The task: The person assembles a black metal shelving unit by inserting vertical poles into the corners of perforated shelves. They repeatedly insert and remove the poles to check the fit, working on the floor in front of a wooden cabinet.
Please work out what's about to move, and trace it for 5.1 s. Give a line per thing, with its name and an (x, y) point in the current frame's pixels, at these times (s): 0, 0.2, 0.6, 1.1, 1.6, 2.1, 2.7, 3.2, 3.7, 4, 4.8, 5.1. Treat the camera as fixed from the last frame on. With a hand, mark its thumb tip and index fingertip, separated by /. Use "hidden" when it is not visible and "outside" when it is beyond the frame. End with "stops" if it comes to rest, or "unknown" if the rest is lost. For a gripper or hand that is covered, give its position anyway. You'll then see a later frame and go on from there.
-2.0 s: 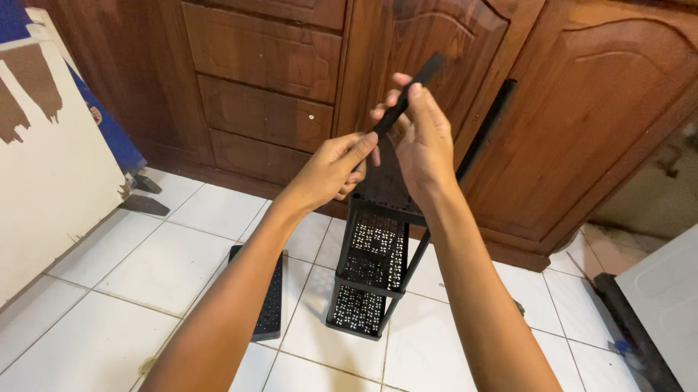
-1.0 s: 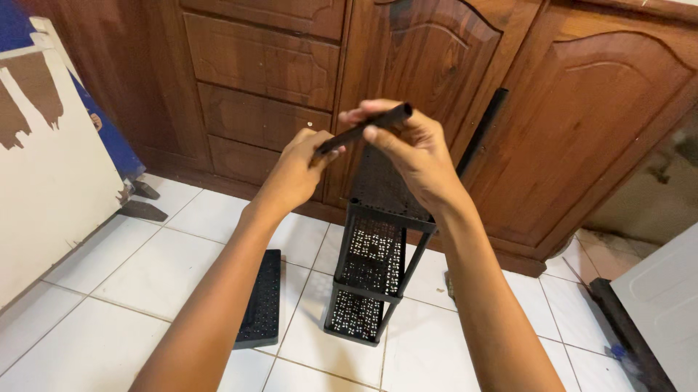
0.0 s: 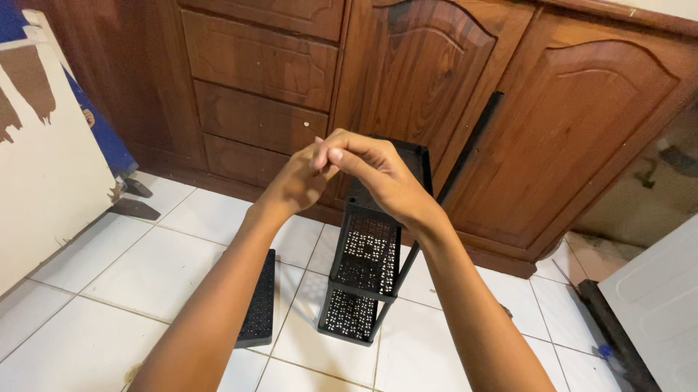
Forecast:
black pole: (350, 158) (350, 162) (402, 149) (327, 140) (274, 154) (272, 141) (266, 177) (261, 218) (261, 259) (255, 279) (251, 282) (249, 284)
left hand: (331, 159)/(339, 162) (361, 175)/(350, 185) (373, 172)/(377, 168) (294, 111)/(283, 149) (230, 69)/(216, 90) (283, 146)/(275, 157) (268, 192)/(263, 195) (263, 226)/(256, 224) (259, 272)/(253, 266) (253, 290)/(247, 285) (256, 297)/(249, 280) (253, 295)/(249, 279)
right hand: (333, 153)/(321, 173) (379, 111)/(375, 139) (481, 93)/(462, 122) (404, 121)/(385, 114) (324, 184)/(314, 204) (281, 178)/(263, 187) (264, 204)/(255, 210) (271, 241)/(267, 236) (269, 277)/(263, 269) (268, 295)/(267, 283) (266, 301)/(266, 278) (266, 295)/(265, 275)

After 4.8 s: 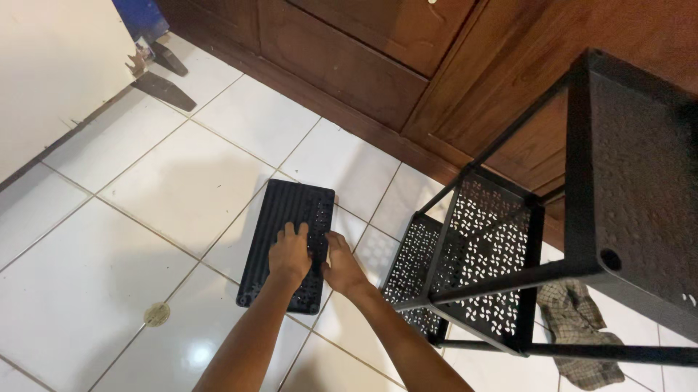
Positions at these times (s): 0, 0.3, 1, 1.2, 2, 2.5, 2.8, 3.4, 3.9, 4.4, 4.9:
black tiered shelving unit: (534, 240) (534, 240) (534, 240) (534, 240) (534, 240) (534, 240) (534, 240) (534, 240) (534, 240) (534, 240) (527, 254)
left hand: (309, 255)/(303, 230) (306, 250)/(303, 228) (304, 250)/(305, 229) (302, 251)/(307, 225) (302, 286)/(308, 246) (290, 297)/(306, 239) (296, 288)/(307, 240) (302, 248)/(301, 217) (392, 228)/(405, 194) outside outside
right hand: (323, 265)/(326, 232) (324, 258)/(326, 228) (324, 246)/(330, 222) (324, 244)/(333, 221) (325, 270)/(332, 235) (322, 284)/(328, 243) (322, 288)/(328, 246) (338, 241)/(352, 200) (469, 210)/(507, 122) unknown

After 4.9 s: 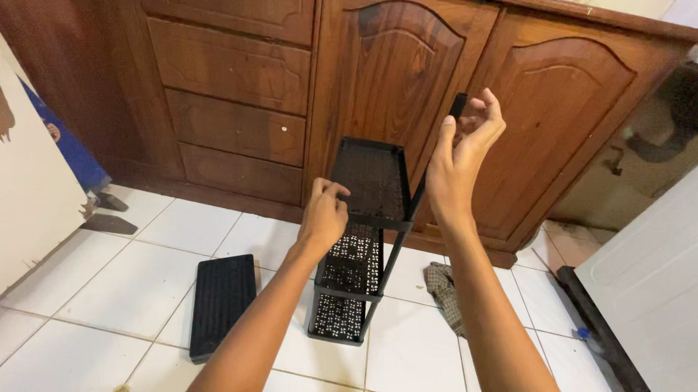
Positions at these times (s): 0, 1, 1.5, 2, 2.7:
black tiered shelving unit: (356, 246) (346, 246) (338, 244) (354, 255) (353, 258)
black pole: (432, 161) (384, 149) (323, 134) (301, 134) (293, 135)
left hand: (341, 201)/(346, 193) (313, 188)/(305, 177) (305, 212)/(311, 189) (300, 166)/(310, 156) (297, 157)/(310, 153)
right hand: (452, 116)/(483, 90) (367, 214)/(357, 197) (318, 226)/(324, 204) (302, 226)/(310, 193) (315, 235)/(300, 200)

